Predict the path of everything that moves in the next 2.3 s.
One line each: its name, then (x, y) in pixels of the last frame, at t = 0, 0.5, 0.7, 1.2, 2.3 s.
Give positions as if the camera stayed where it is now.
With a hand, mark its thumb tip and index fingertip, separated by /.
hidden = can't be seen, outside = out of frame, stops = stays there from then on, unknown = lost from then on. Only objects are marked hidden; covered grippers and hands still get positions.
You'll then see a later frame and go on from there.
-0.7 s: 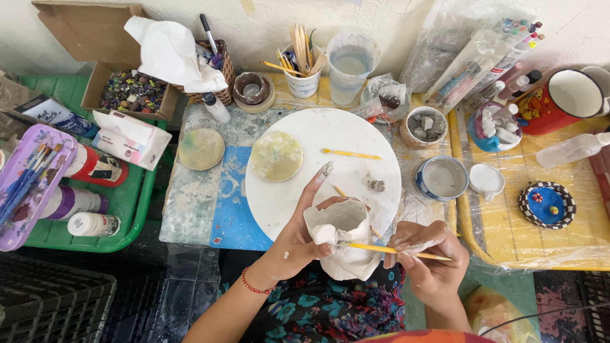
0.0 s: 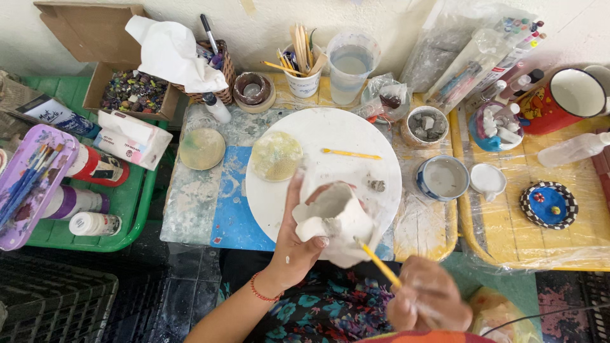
unfired white clay cup: (337, 225) (334, 221) (332, 222) (325, 226) (329, 227)
yellow-handled brush: (383, 268) (355, 267) (355, 273) (379, 284) (365, 266)
left hand: (323, 241)/(301, 168) (326, 243)/(284, 168) (325, 244)/(282, 167) (338, 259)/(269, 172) (336, 256)/(268, 180)
right hand: (395, 291)/(413, 292) (365, 281)/(380, 276) (365, 285)/(379, 282) (390, 294)/(408, 294) (380, 276)/(388, 271)

